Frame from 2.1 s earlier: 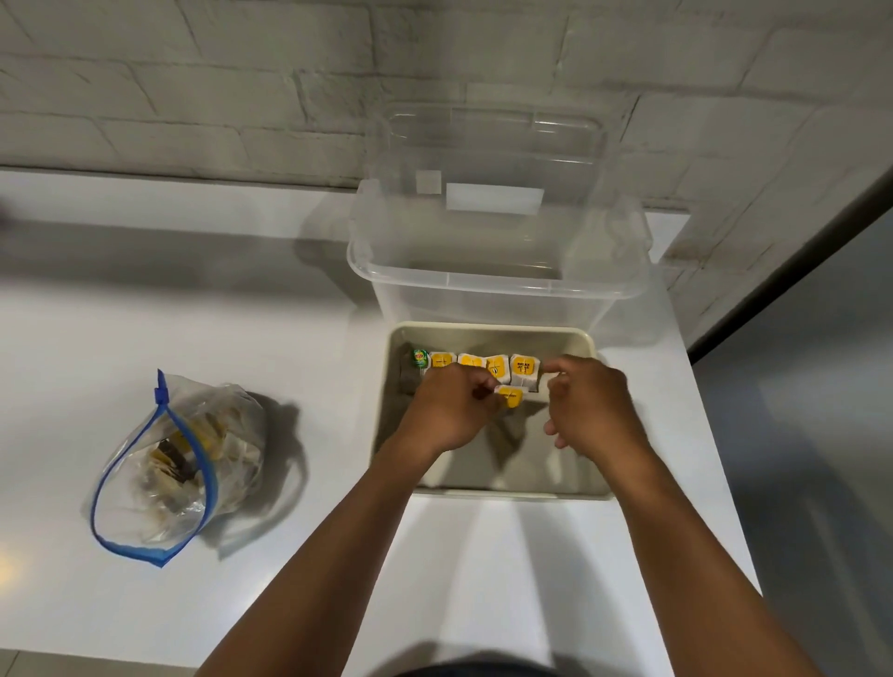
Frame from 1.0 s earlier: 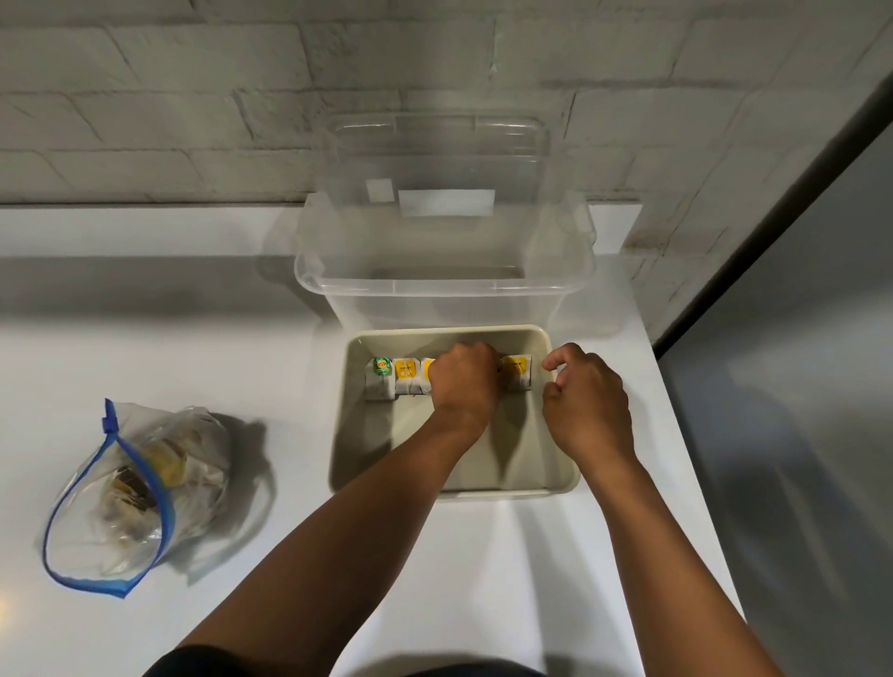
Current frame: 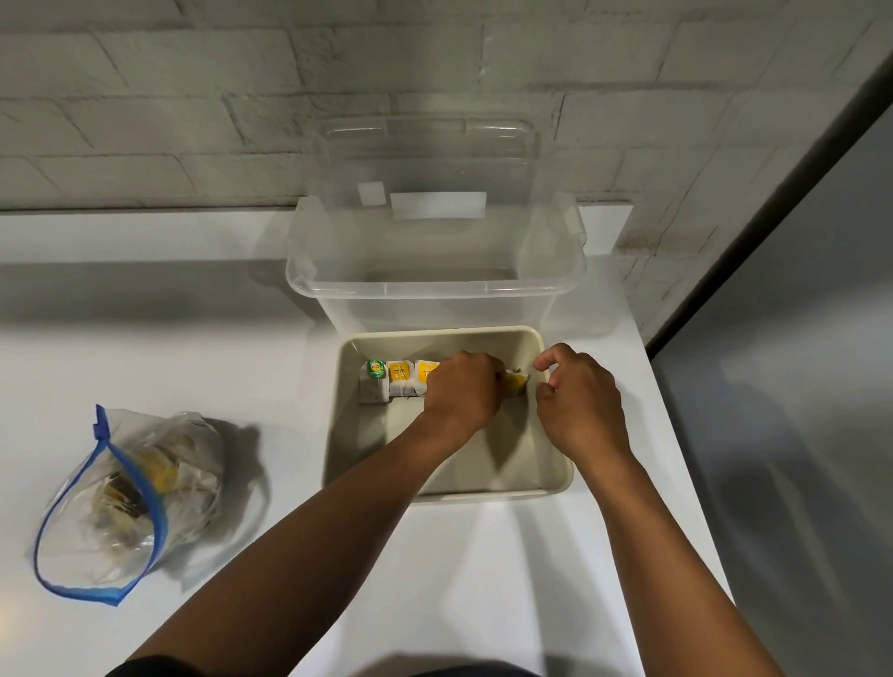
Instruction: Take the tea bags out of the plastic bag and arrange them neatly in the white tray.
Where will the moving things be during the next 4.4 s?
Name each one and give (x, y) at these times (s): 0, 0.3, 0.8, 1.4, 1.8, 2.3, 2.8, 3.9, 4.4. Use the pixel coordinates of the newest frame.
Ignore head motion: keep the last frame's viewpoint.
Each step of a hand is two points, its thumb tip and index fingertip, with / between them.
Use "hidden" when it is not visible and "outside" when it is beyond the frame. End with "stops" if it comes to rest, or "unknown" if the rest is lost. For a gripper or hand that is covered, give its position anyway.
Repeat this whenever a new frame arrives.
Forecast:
clear plastic bag with blue zipper: (131, 500) (131, 500) (131, 500) (131, 500) (131, 500) (131, 500) (131, 500) (207, 448) (201, 443)
left hand: (504, 377)/(500, 372) (506, 371)/(496, 370) (492, 361)/(482, 364) (496, 377)/(494, 380) (504, 381)/(502, 386) (472, 377)/(471, 365) (147, 504)/(163, 502) (236, 493)/(246, 473) (213, 520)/(219, 499)
right hand: (549, 381)/(539, 362) (549, 380)/(539, 362) (546, 377)/(538, 360) (547, 380)/(538, 362) (544, 378)/(536, 364) (515, 373)/(501, 359) (224, 468)/(212, 458) (251, 461)/(261, 448) (252, 454)/(249, 456)

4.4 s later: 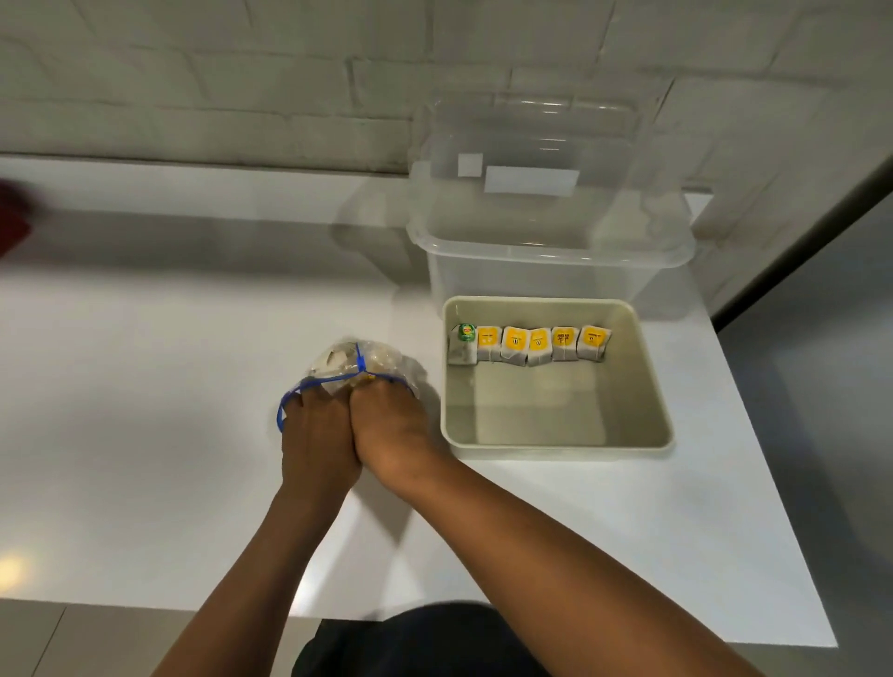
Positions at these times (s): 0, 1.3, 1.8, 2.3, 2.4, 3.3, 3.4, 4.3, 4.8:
clear plastic bag with blue zipper: (352, 377) (339, 413) stops
tea bag with yellow tag: hidden (347, 385) (342, 396) (351, 399) (356, 391) (324, 378) (320, 377) (329, 388) (330, 408)
left hand: (329, 456)/(333, 439) (340, 387)/(343, 400) (328, 408)/(339, 404) (335, 398)/(347, 370) (343, 394)/(350, 362) (329, 380)/(325, 368) (326, 379)/(323, 363) (334, 385)/(322, 391) (333, 401)/(320, 403)
right hand: (371, 398)/(361, 401) (360, 408)/(361, 409) (361, 410)/(357, 415) (366, 387)/(346, 373) (368, 381)/(348, 359) (355, 346)/(339, 333) (365, 377)/(343, 384) (362, 386)/(369, 379) (358, 377)/(348, 341)

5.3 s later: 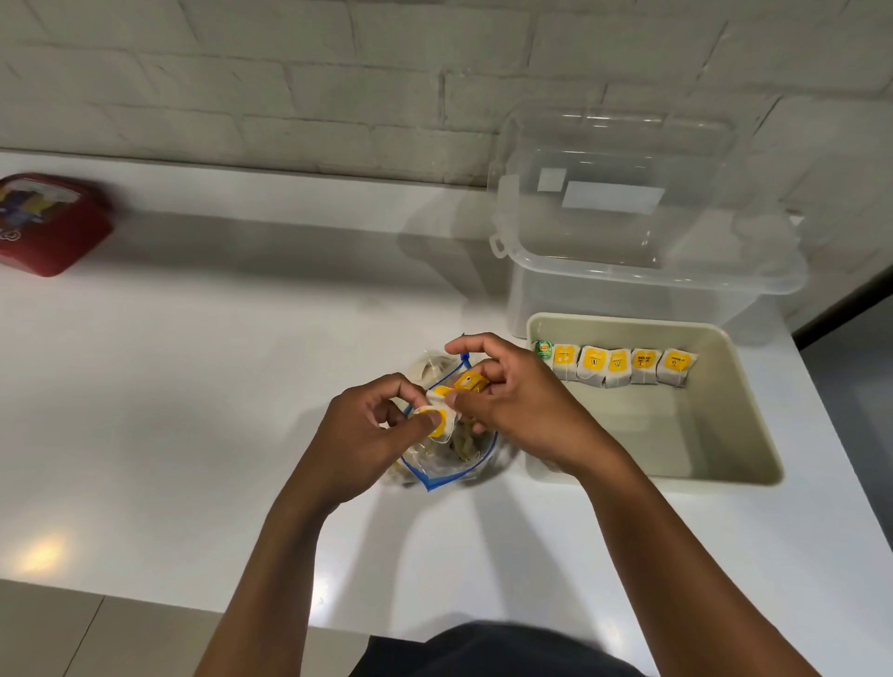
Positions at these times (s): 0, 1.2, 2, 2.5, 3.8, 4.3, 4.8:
tea bag with yellow tag: (434, 422) (441, 417) (436, 412) (474, 418) (552, 393) stops
tea bag with yellow tag: (455, 391) (447, 370) (461, 388) (531, 378) (544, 375) (550, 377) (566, 382)
left hand: (435, 412)/(426, 412) (438, 411)/(429, 412) (437, 406)/(432, 404) (470, 415)/(463, 416) (549, 392)/(552, 393) stops
right hand: (450, 392)/(446, 348) (461, 368)/(456, 364) (477, 384)/(458, 367) (532, 373)/(529, 351) (550, 369)/(545, 367) (546, 357)/(548, 355) (562, 356)/(559, 355)

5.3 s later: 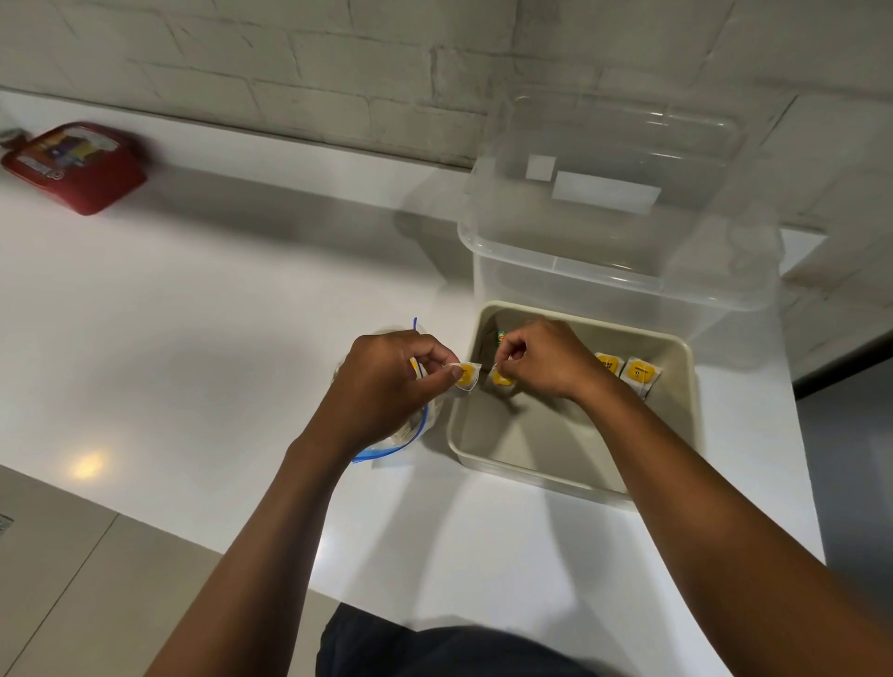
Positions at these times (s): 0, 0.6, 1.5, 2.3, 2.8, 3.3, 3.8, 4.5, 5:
clear plastic bag with blue zipper: (396, 423) (396, 423) (396, 423) (396, 423) (396, 423) (396, 423) (396, 423) (381, 395) (343, 384)
tea bag with yellow tag: (465, 375) (466, 377) (530, 372) (517, 367) (518, 366) (519, 360) (521, 354) (520, 363) (520, 363)
tea bag with yellow tag: (502, 377) (491, 363) stops
left hand: (458, 373)/(454, 373) (459, 374)/(456, 376) (505, 351)/(496, 329) (457, 368)/(463, 355) (455, 367)/(462, 355) (456, 367)/(464, 355) (454, 367)/(462, 355) (358, 406)/(347, 392) (305, 379)/(285, 378)
right hand: (511, 364)/(499, 370) (493, 345)/(487, 338) (538, 361)/(538, 360) (536, 349)/(530, 357) (538, 344)/(542, 351) (502, 375)/(487, 374) (503, 378)/(487, 376) (401, 398)/(381, 401) (357, 390)/(359, 408)

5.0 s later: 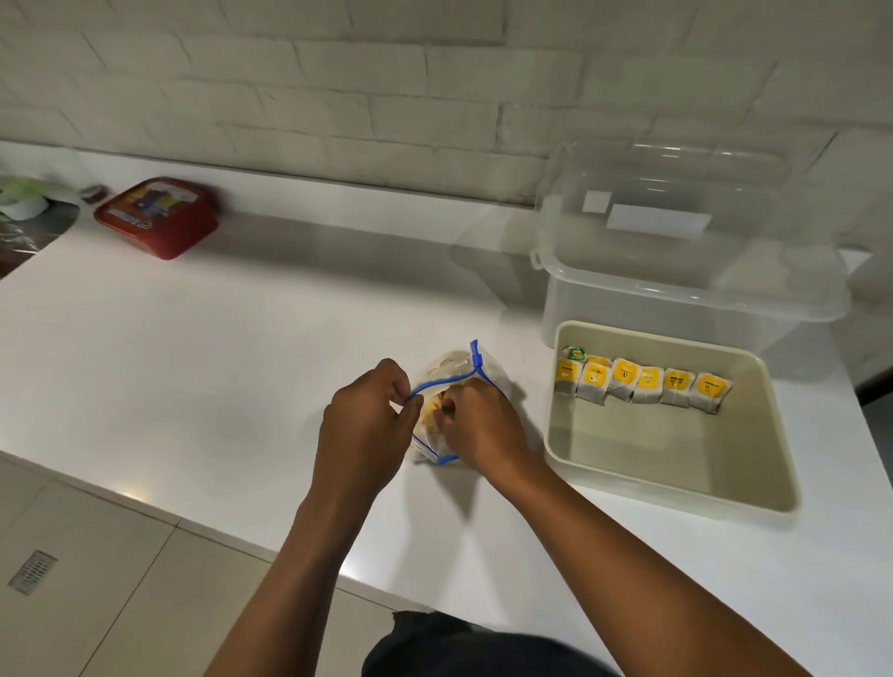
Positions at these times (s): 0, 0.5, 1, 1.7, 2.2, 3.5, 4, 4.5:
clear plastic bag with blue zipper: (449, 402) (433, 405) (432, 408) (458, 414) (462, 399) (464, 409) stops
tea bag with yellow tag: hidden hidden hidden (464, 406) (472, 404) (450, 423) (470, 410) (580, 418)
tea bag with yellow tag: hidden hidden hidden (472, 416) (475, 424) (463, 423) (467, 407) (498, 396)
left hand: (415, 398)/(401, 397) (410, 398)/(397, 402) (410, 410)/(408, 391) (445, 397)/(434, 365) (494, 441)/(478, 412) (466, 421)/(463, 415) (461, 400)/(455, 400) (498, 386)/(505, 374)
right hand: (449, 409)/(452, 426) (450, 411)/(446, 426) (434, 413)/(433, 427) (487, 406)/(492, 413) (492, 412)/(490, 421) (484, 414)/(460, 410) (509, 389)/(496, 386) (551, 386)/(545, 388)

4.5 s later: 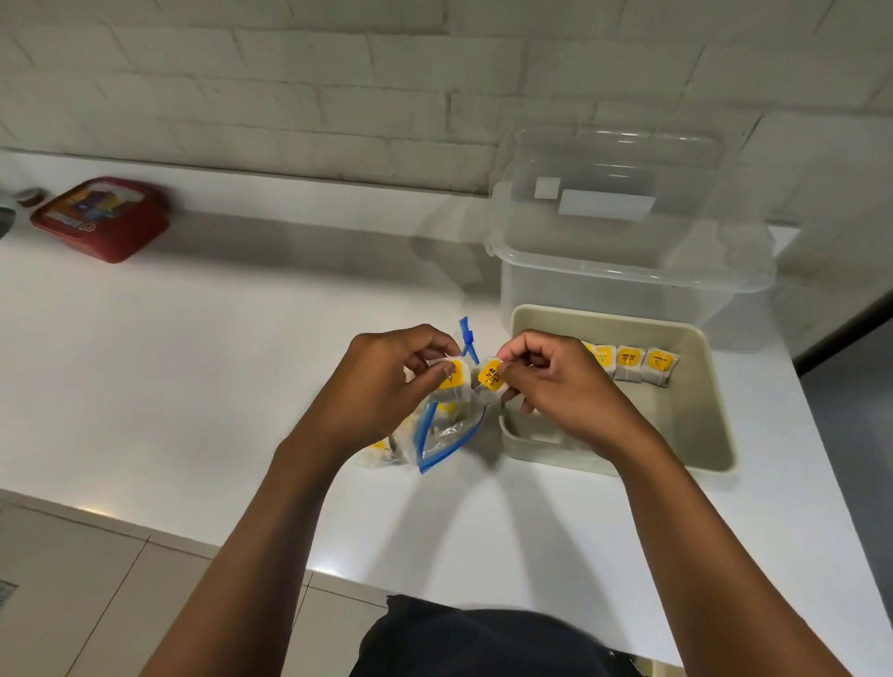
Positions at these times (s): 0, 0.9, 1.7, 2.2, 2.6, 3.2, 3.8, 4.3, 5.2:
clear plastic bag with blue zipper: (434, 419) (434, 419) (434, 419) (434, 419) (434, 419) (434, 419) (434, 419) (434, 419) (418, 388)
tea bag with yellow tag: (491, 378) (593, 376) (580, 367) stops
tea bag with yellow tag: (452, 378) (503, 398) (502, 399) (518, 386) (614, 368) (608, 383) (605, 372) stops
left hand: (452, 369)/(458, 357) (494, 383)/(500, 385) (496, 383)/(502, 384) (519, 367)/(523, 367) (609, 362)/(605, 355) (563, 387)/(563, 387) (563, 388)/(562, 386) (560, 390)/(562, 390) (418, 420)/(432, 413)
right hand: (505, 366)/(498, 368) (606, 369)/(594, 363) (594, 354)/(600, 359) (595, 339)/(591, 344) (614, 375)/(614, 371) (628, 377)/(618, 378) (616, 367)/(619, 366) (621, 366)/(621, 370) (450, 402)/(434, 397)

